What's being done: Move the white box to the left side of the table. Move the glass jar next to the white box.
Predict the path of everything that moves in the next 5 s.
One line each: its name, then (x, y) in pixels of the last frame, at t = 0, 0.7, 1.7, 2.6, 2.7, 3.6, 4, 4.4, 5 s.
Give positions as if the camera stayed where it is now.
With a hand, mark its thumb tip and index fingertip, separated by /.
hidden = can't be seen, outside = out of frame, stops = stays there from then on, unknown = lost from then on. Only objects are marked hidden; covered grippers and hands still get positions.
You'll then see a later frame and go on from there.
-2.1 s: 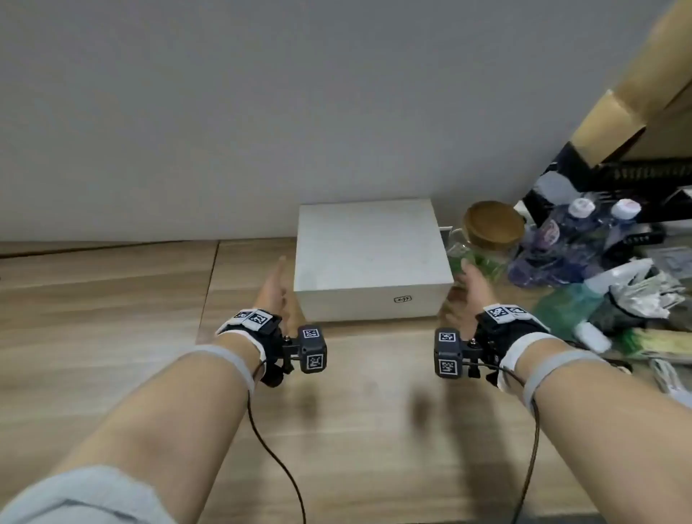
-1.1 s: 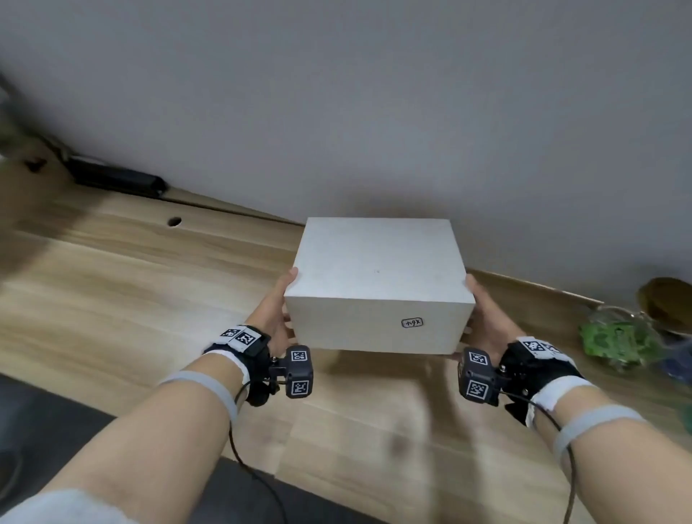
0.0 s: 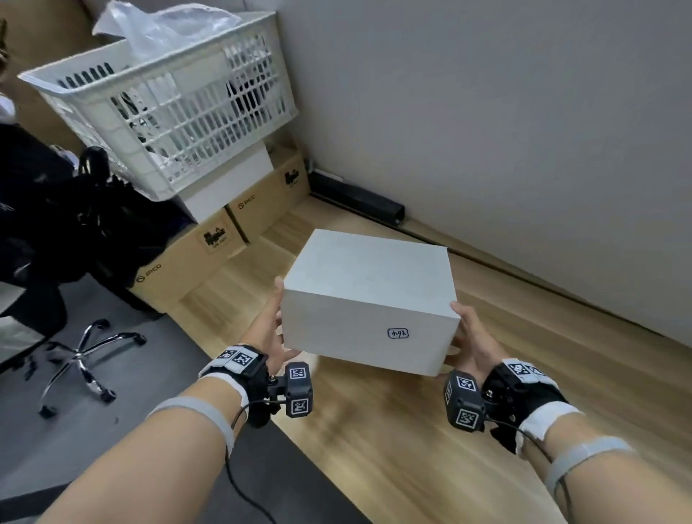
white cardboard box: (370, 299) (326, 229) (314, 203) stops
left hand: (285, 278)/(298, 296) (267, 209)/(275, 240) (362, 243)/(373, 249) unknown
right hand: (446, 304)/(431, 317) (352, 228)/(353, 241) (409, 237)/(413, 241) unknown

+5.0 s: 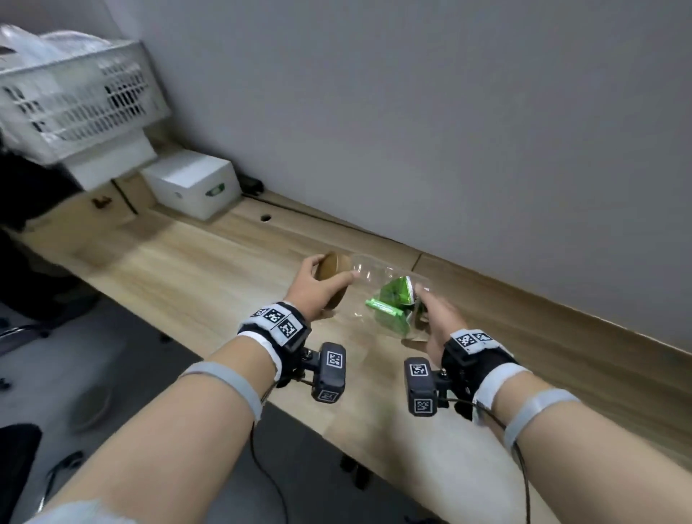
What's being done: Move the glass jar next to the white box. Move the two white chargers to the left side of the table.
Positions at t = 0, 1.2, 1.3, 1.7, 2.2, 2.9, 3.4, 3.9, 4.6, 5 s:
clear jar with gold lid: (374, 294) (207, 235) (211, 225) (230, 195) (235, 177) stops
left hand: (357, 272)/(328, 256) (192, 216)/(192, 225) (198, 207)/(198, 217) (211, 175)/(220, 194) (216, 160)/(226, 180) (305, 208)/(314, 217) (558, 417)/(568, 433) outside outside outside
right hand: (410, 287)/(412, 300) (220, 219)/(215, 238) (218, 210)/(214, 228) (229, 184)/(232, 196) (243, 189)/(245, 200) (330, 235)/(323, 241) outside outside outside outside

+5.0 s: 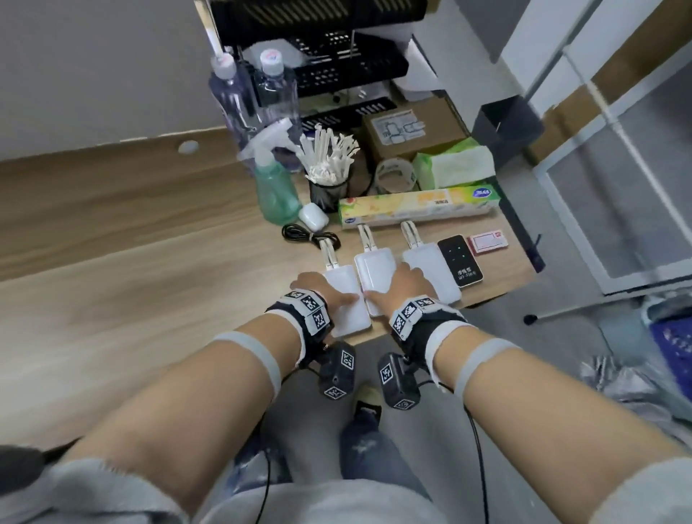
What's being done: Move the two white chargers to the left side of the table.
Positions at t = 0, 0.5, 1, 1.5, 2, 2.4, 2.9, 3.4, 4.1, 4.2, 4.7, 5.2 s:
white power bank with loop cable: (346, 299) (319, 319) outside outside outside outside outside outside outside outside outside outside
white power bank with loop cable: (376, 277) (353, 289) (34, 311) outside outside outside outside outside outside outside outside outside
left hand: (364, 297)/(320, 292) (332, 316)/(295, 300) outside outside outside outside outside outside outside outside outside outside
right hand: (363, 295)/(395, 279) (344, 306)/(372, 281) outside/(40, 300) outside outside outside outside outside outside outside outside outside

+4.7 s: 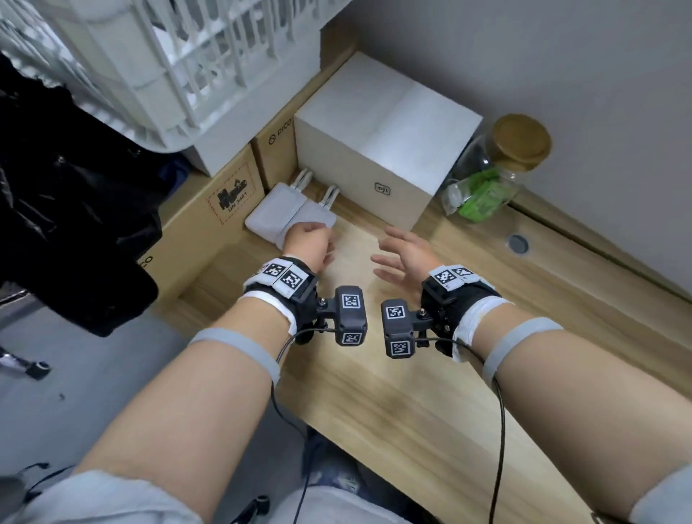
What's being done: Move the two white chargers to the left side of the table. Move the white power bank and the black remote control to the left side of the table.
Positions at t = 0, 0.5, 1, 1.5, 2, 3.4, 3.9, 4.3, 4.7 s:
left hand: (327, 235)/(328, 227) outside outside outside outside outside outside outside outside
right hand: (379, 242)/(382, 231) outside unknown

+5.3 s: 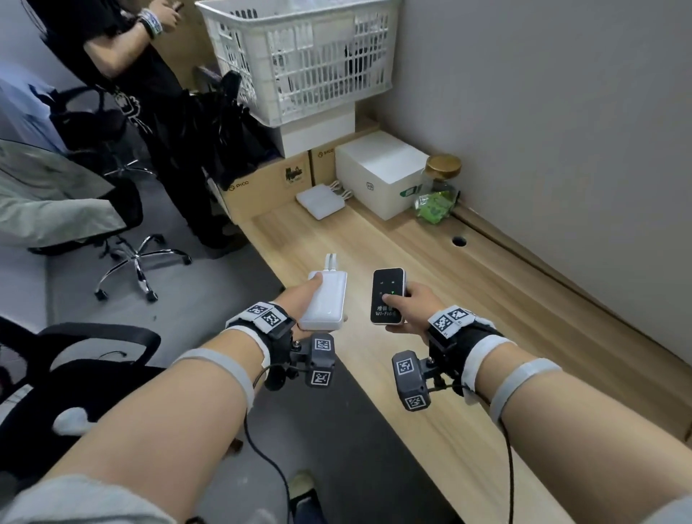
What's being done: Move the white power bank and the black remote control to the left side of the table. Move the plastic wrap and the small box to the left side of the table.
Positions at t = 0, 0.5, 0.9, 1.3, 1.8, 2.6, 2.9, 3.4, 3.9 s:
white power bank with loop cable: (323, 299) (316, 245) (318, 230) (333, 227) (338, 215) stops
black remote control: (388, 296) (364, 254) (362, 244) (361, 241) (355, 222) stops
left hand: (325, 273)/(326, 296) (318, 252)/(318, 246) (317, 229)/(313, 236) (331, 228)/(327, 232) (325, 220)/(319, 218) (408, 242)/(410, 238) (586, 345)/(593, 341) outside unknown
right hand: (383, 299)/(385, 295) (359, 255)/(360, 256) (361, 242)/(362, 249) (361, 241)/(362, 243) (355, 226)/(359, 226) (429, 255)/(429, 253) (641, 390)/(629, 381) outside unknown

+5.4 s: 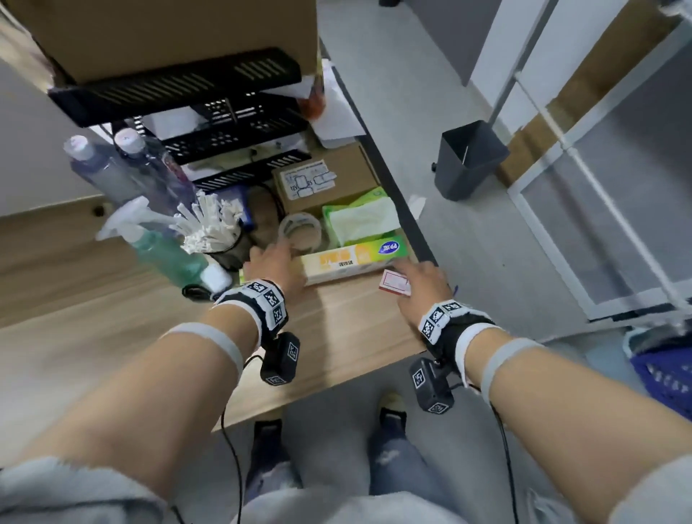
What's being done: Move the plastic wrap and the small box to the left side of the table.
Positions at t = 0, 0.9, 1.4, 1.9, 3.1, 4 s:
long yellow-green plastic wrap box: (330, 264) (201, 328) outside outside outside outside
small red and white box: (396, 283) (278, 330) outside outside outside outside
left hand: (302, 278)/(292, 249) (191, 380)/(177, 356) outside outside outside outside
right hand: (409, 298)/(393, 268) (278, 353)/(264, 324) outside outside outside outside

